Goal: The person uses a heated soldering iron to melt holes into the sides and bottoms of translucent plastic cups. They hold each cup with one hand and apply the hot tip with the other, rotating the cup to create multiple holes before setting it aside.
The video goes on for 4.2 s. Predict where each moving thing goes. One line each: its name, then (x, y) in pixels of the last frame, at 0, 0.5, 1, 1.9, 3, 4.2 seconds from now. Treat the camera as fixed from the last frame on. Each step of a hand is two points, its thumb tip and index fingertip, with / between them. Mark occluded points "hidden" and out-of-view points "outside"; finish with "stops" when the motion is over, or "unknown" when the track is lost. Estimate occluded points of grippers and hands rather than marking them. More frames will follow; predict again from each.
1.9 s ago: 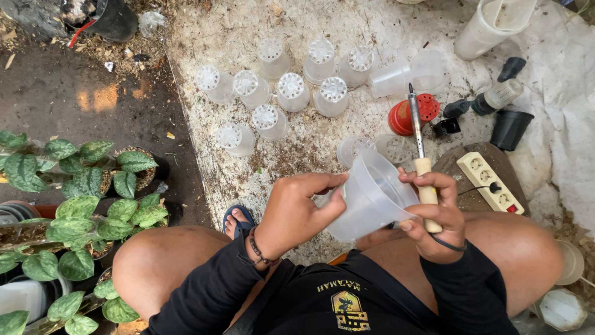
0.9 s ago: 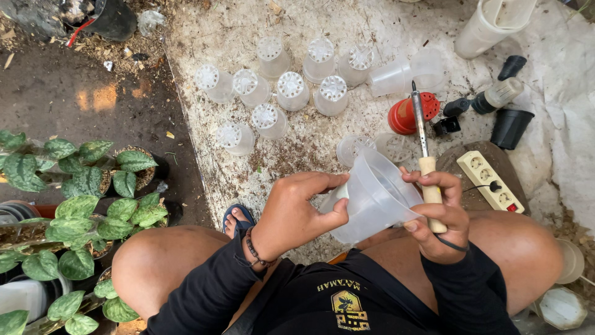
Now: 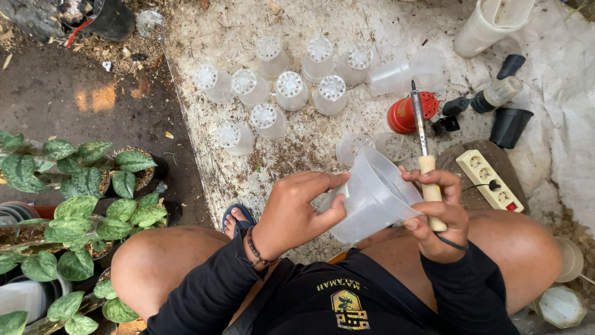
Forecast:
soldering iron with cream handle: (426, 159) (426, 159) (424, 160) (433, 161) stops
small white sticker: (343, 191) (343, 190) (341, 189) (345, 177) (351, 177) (347, 188)
left hand: (341, 199)/(345, 178) (342, 200)/(344, 179) (344, 201)/(343, 179) (341, 197)/(337, 189) stops
right hand: (409, 220)/(408, 215) (408, 219)/(409, 215) (406, 222)/(405, 218) (400, 224)/(404, 220) (414, 222)/(413, 217) (422, 224)/(423, 222)

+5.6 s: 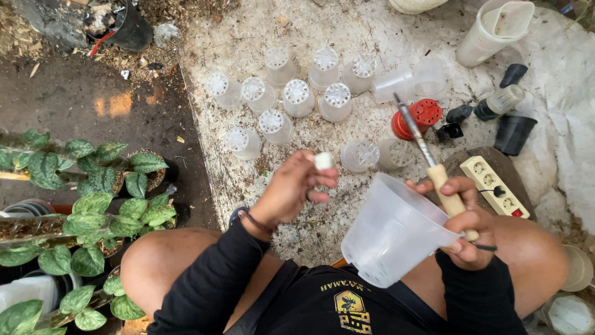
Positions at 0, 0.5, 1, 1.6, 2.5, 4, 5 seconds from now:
translucent plastic pot: (397, 230) (414, 202) (412, 199) (412, 191) (359, 175) (310, 194) (308, 195)
soldering iron with cream handle: (435, 168) (458, 154) (461, 152) (463, 153) (422, 160) (438, 228) (436, 227)
left hand: (312, 157)/(320, 161) (318, 207)/(314, 208) (328, 259)/(325, 259) (334, 259)/(331, 263) (333, 194)/(319, 142) (291, 196)/(308, 148) (295, 198)/(305, 149)
right hand: (454, 244)/(447, 240) (470, 221)/(462, 218) (470, 218)/(463, 214) (469, 213)/(460, 208) (388, 226)/(396, 208) (523, 262)/(490, 254) (519, 256)/(487, 250)

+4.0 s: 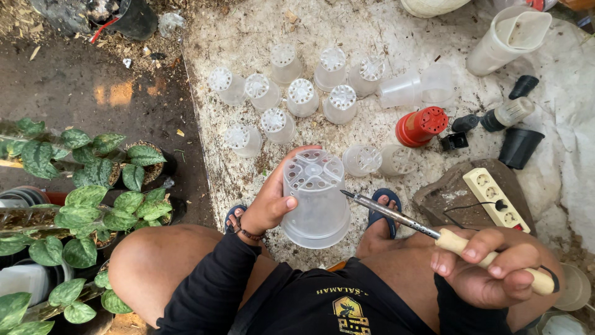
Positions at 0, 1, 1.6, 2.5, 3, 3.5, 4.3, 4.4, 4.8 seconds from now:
translucent plastic pot: (315, 197) (313, 198) (313, 197) (304, 191) (305, 190) stops
soldering iron with cream handle: (443, 238) (442, 237) (440, 235) (435, 240) stops
left hand: (296, 200)/(315, 149) (301, 202)/(311, 150) (303, 202)/(312, 151) (276, 184)/(300, 141) (278, 184)/(299, 141) (283, 185)/(302, 142) (288, 188)/(302, 142) stops
right hand: (530, 279)/(496, 269) (525, 273)/(493, 264) (521, 269)/(491, 259) (521, 272)/(488, 267) (514, 273)/(484, 266) (508, 271)/(480, 269) (504, 270)/(476, 266) (504, 270)/(476, 266) (510, 268)/(479, 265)

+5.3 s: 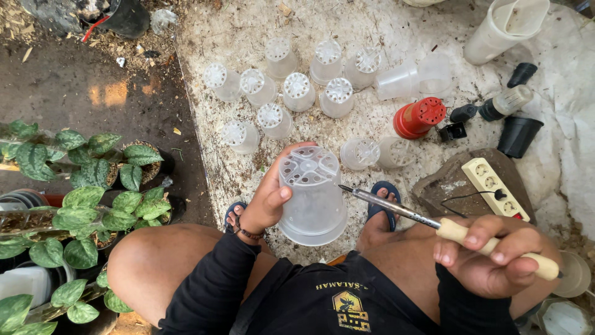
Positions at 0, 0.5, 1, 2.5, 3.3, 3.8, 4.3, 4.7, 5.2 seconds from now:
translucent plastic pot: (312, 195) (314, 188) (310, 173) (268, 134) (312, 140) stops
soldering iron with cream handle: (444, 228) (448, 227) (483, 209) (486, 190) (549, 211) (577, 214) (520, 190) (512, 186) (515, 190)
left hand: (289, 188)/(310, 146) (307, 205)/(306, 145) (312, 210)/(301, 156) (279, 150)/(246, 123) (347, 179)/(339, 169) (357, 228)/(360, 221) (355, 224)/(359, 214) (368, 235)/(376, 225) (362, 234)/(373, 224)
right hand: (536, 267)/(499, 256) (541, 262)/(503, 254) (578, 248)/(533, 244) (564, 221)/(530, 224) outside/(588, 260) outside (575, 222)/(549, 219) (566, 216)/(548, 214) (571, 218)/(549, 214)

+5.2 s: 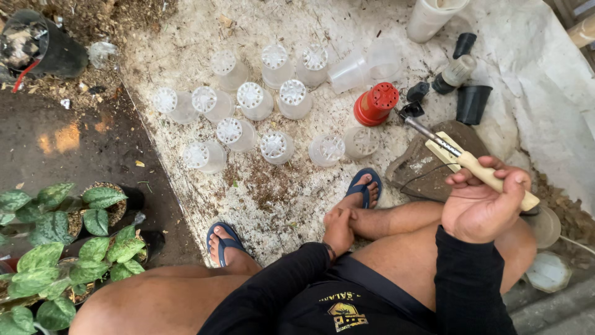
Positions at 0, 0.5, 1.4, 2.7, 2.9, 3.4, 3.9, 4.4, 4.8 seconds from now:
soldering iron with cream handle: (466, 159) (466, 158) (464, 157) (467, 161) (467, 160) (471, 160) (476, 162) stops
left hand: (343, 227)/(350, 216) (339, 226)/(346, 216) (336, 222)/(340, 211) (336, 226)/(341, 209) (326, 227)/(323, 204) (342, 230)/(331, 200) (341, 230)/(336, 200) (334, 229)/(337, 198) (336, 229)/(326, 200)
right hand: (517, 177)/(499, 177) (519, 176)/(498, 179) (521, 175)/(499, 177) (523, 178)/(502, 179) (525, 179)/(501, 179) (528, 179)/(504, 180) (533, 182)/(510, 181) stops

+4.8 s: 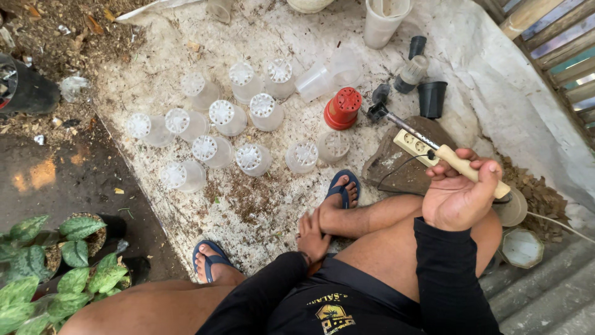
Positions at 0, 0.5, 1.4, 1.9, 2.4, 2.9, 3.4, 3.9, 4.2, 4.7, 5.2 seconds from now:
soldering iron with cream handle: (443, 153) (447, 153) (448, 152) (447, 153) (448, 154) (451, 152) (454, 151) (454, 147) (448, 146) (447, 146) (442, 147)
left hand: (328, 236)/(315, 209) (331, 236)/(315, 209) (331, 236)/(321, 209) (325, 236)/(318, 208) (324, 236)/(314, 210) (321, 237)/(322, 207) (316, 226)/(313, 215) (308, 213)/(306, 214) (310, 216)/(318, 218) (309, 218)/(322, 219) (316, 213)/(327, 217)
right hand: (494, 167)/(475, 169) (499, 168)/(481, 168) (500, 166)/(480, 169) (502, 167)/(482, 167) (501, 168)/(482, 168) (506, 168)/(485, 167) (509, 166)/(487, 167) (508, 163)/(487, 161) (502, 161)/(482, 159) (498, 161)/(478, 159) (495, 161)/(475, 160)

